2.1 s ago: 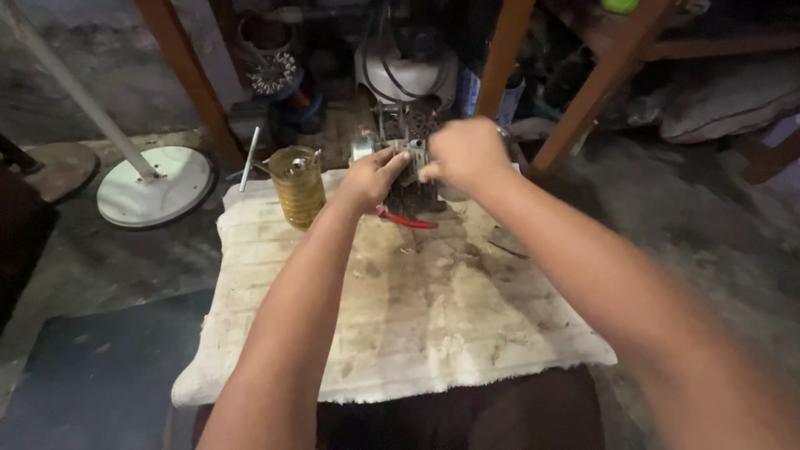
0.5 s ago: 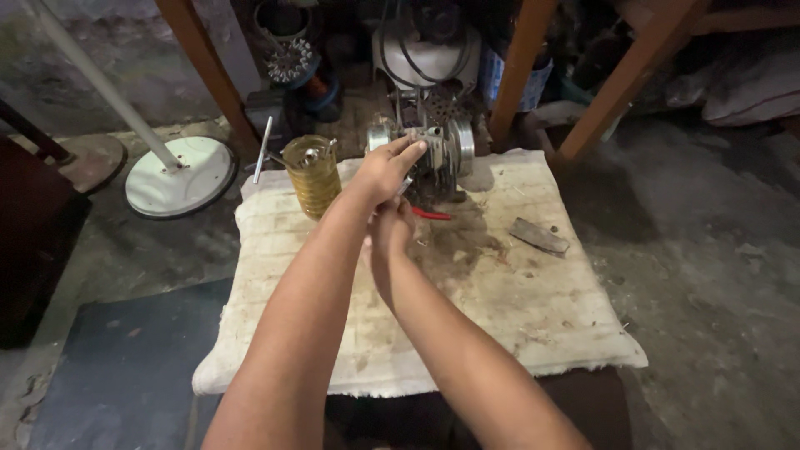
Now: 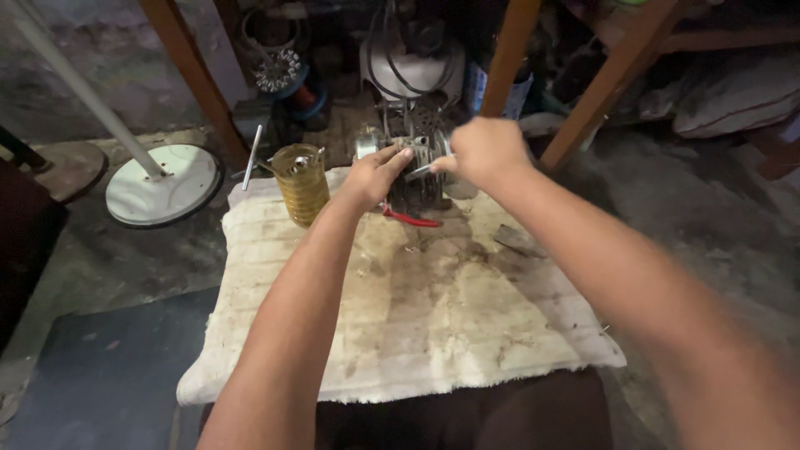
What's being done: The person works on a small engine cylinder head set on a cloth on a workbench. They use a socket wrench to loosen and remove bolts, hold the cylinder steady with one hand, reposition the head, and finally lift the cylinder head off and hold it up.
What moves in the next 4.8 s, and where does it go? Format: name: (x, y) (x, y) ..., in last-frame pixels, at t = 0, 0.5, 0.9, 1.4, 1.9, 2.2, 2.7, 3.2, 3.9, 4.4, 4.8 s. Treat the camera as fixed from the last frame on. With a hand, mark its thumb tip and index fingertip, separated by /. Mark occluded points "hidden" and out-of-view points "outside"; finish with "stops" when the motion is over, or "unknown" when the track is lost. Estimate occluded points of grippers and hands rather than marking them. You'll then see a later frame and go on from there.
silver double-ended ring wrench: (452, 161) (457, 215) (400, 231) (373, 230) (457, 164) (436, 126) (420, 144) (488, 232) (468, 225) stops
left hand: (415, 147)/(406, 139) (408, 155)/(399, 150) (412, 153)/(400, 144) (412, 151)/(406, 146) (412, 154)/(402, 149) (395, 138)/(393, 160) (405, 183)/(400, 145) (396, 173)/(404, 141) (401, 189)/(401, 182) stops
right hand: (433, 174)/(466, 161) (458, 220)/(455, 219) (403, 206)/(387, 212) (389, 195)/(369, 198) (463, 159)/(488, 169) (446, 78)/(443, 94) (415, 81)/(408, 91) (487, 194)/(485, 198) (457, 227)/(464, 217) (457, 231)/(462, 220) (458, 231)/(463, 224)

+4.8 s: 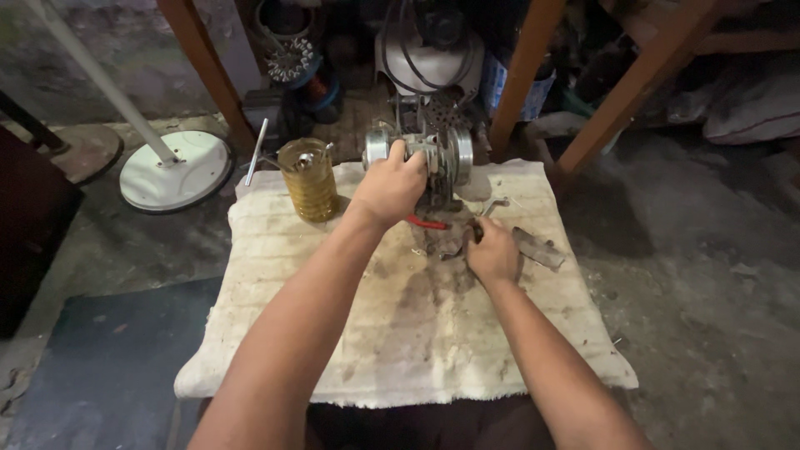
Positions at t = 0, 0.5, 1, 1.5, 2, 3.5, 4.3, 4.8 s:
small engine with finned cylinder head: (428, 165) (427, 164) (423, 164) (416, 172) (419, 164) (431, 183) (434, 173) (434, 175)
silver double-ended ring wrench: (476, 229) (475, 229) (476, 229) (483, 216) (483, 216) (484, 246) (469, 202) (420, 207)
left hand: (411, 186)/(413, 181) (409, 179)/(412, 178) (411, 180)/(410, 172) (425, 189)/(388, 156) (404, 144)/(385, 137) (407, 115)/(418, 124) (411, 109)/(419, 132) (422, 109)/(415, 120)
right hand: (468, 232)/(473, 225) (466, 229)/(472, 228) (465, 231)/(472, 228) (437, 167)/(443, 146) (442, 136)/(430, 132) (491, 248)/(490, 234) (459, 177)/(452, 195) (420, 176)/(415, 179)

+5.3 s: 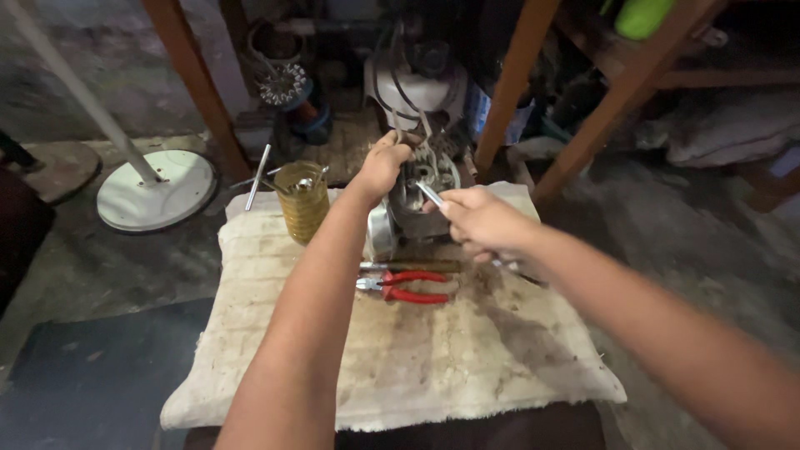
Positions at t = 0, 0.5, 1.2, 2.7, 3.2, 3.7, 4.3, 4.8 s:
silver double-ended ring wrench: (462, 222) (476, 150) (422, 121) (405, 136) (395, 156) (393, 143) (404, 149) (408, 126)
left hand: (411, 151)/(422, 140) (415, 135)/(415, 143) (398, 138)/(412, 139) (433, 235)/(396, 153) stops
right hand: (439, 208)/(424, 216) (499, 129)/(500, 129) (415, 111)/(427, 95) (380, 118)/(396, 119) (377, 138)/(404, 149) (376, 139)/(406, 149) (391, 126)/(414, 135) (397, 121)/(412, 132)

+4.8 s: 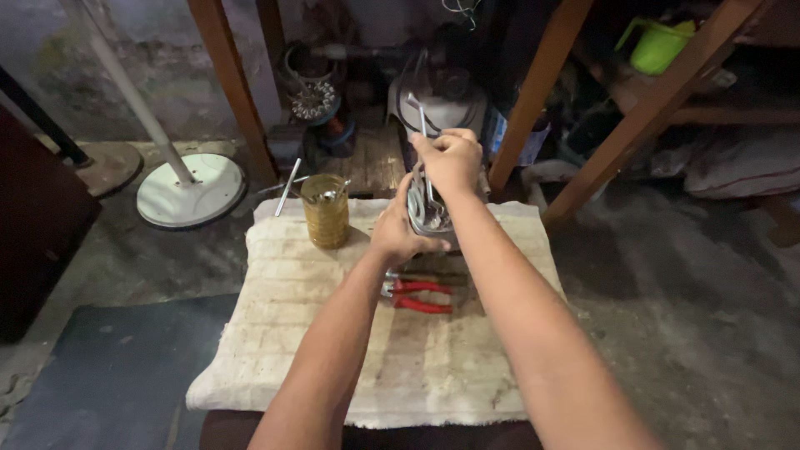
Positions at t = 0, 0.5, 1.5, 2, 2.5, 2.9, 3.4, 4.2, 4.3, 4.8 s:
silver double-ended ring wrench: (425, 146) (488, 153) (459, 150) (426, 143) (428, 147) (441, 121) (519, 256) (480, 270) stops
right hand: (416, 139)/(430, 149) (496, 136)/(500, 139) (458, 131)/(457, 130) (414, 119)/(418, 129) (422, 110)/(416, 131) (443, 84)/(430, 108) (510, 240)/(520, 225) (424, 209)/(434, 197) (430, 209)/(432, 198) (431, 207)/(425, 191)

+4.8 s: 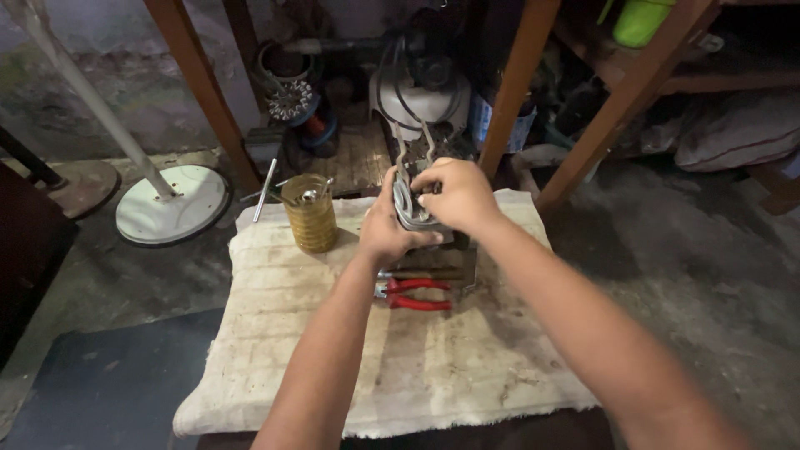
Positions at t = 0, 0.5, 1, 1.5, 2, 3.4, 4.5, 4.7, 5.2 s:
long bent metal bolt: (429, 141) (429, 141) (426, 140) (518, 189) hidden hidden hidden hidden hidden
right hand: (421, 201)/(414, 185) (455, 206)/(452, 187) (422, 163)/(436, 152) (506, 188)/(522, 200) (461, 154)/(462, 147) (428, 198)/(427, 177) (427, 205)/(421, 169) stops

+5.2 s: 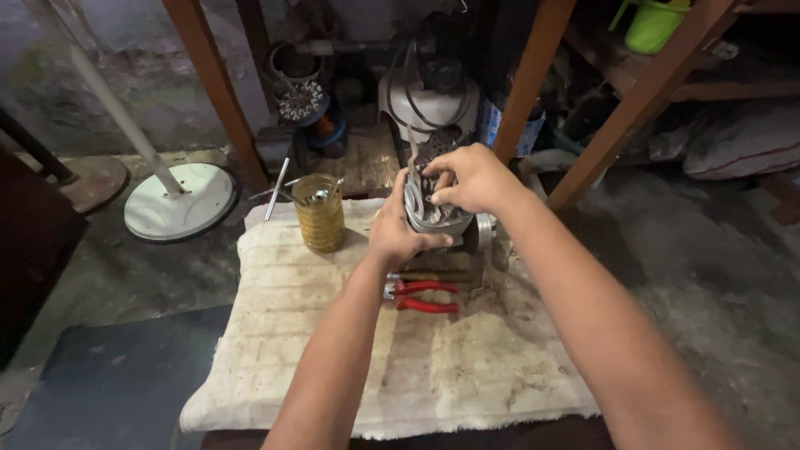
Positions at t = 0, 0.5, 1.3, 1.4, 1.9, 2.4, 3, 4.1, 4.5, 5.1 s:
right hand: (435, 204)/(426, 174) (436, 205)/(428, 173) (439, 199)/(434, 173) (438, 201)/(433, 172) (433, 207)/(443, 181) (433, 203)/(440, 183) (435, 199)/(439, 179) (431, 206)/(435, 188) (430, 204)/(430, 190) (428, 203)/(427, 190)

